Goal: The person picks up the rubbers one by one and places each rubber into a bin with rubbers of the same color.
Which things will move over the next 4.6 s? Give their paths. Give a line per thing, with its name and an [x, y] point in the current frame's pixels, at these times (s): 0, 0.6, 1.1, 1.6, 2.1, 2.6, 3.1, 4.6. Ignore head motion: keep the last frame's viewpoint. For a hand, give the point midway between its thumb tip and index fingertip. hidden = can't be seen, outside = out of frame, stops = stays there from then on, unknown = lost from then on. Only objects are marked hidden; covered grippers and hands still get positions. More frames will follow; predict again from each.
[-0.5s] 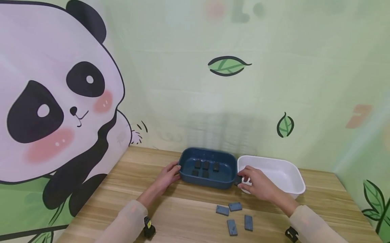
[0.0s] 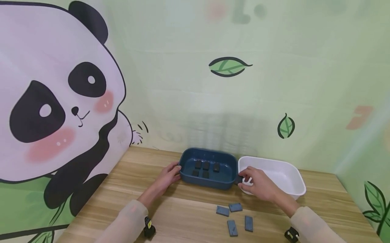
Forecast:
black rubber: [239, 180] [235, 177] [225, 173] [219, 173] [218, 174] stops
right hand: [233, 176] [228, 173] [220, 168] [214, 169] [212, 171] [212, 172] [212, 172] [231, 202]

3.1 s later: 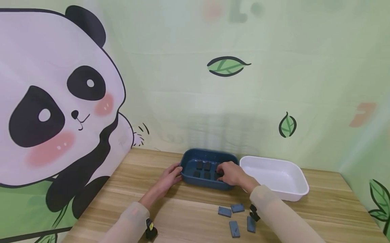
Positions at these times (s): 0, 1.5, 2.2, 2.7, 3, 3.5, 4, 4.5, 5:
blue-gray rubber: [238, 208] [238, 208] [237, 209] [242, 187] [248, 173] [251, 171] stops
right hand: [213, 172] [233, 203] [230, 203] [236, 183] [242, 170] [246, 167] [246, 169] [231, 170] [219, 201]

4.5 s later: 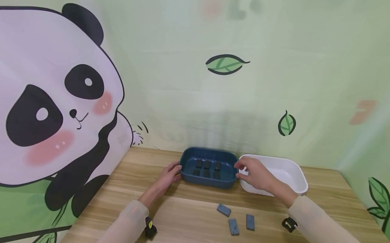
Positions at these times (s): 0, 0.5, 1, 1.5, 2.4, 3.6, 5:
blue-gray rubber: [224, 210] [224, 210] [222, 211] [239, 179] [267, 172] hidden [267, 174]
blue-gray rubber: [234, 227] [234, 227] [234, 227] [234, 227] [234, 227] [246, 181] hidden
right hand: [230, 168] [218, 199] [218, 204] [234, 176] [255, 167] [236, 179] [236, 192]

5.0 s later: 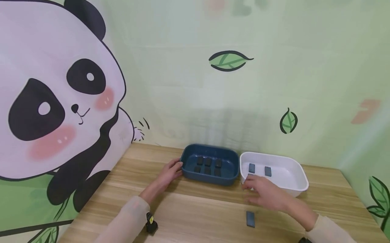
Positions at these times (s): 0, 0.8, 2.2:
blue-gray rubber: [250, 219] [254, 197] [268, 179]
right hand: [237, 189] [247, 190] [260, 176]

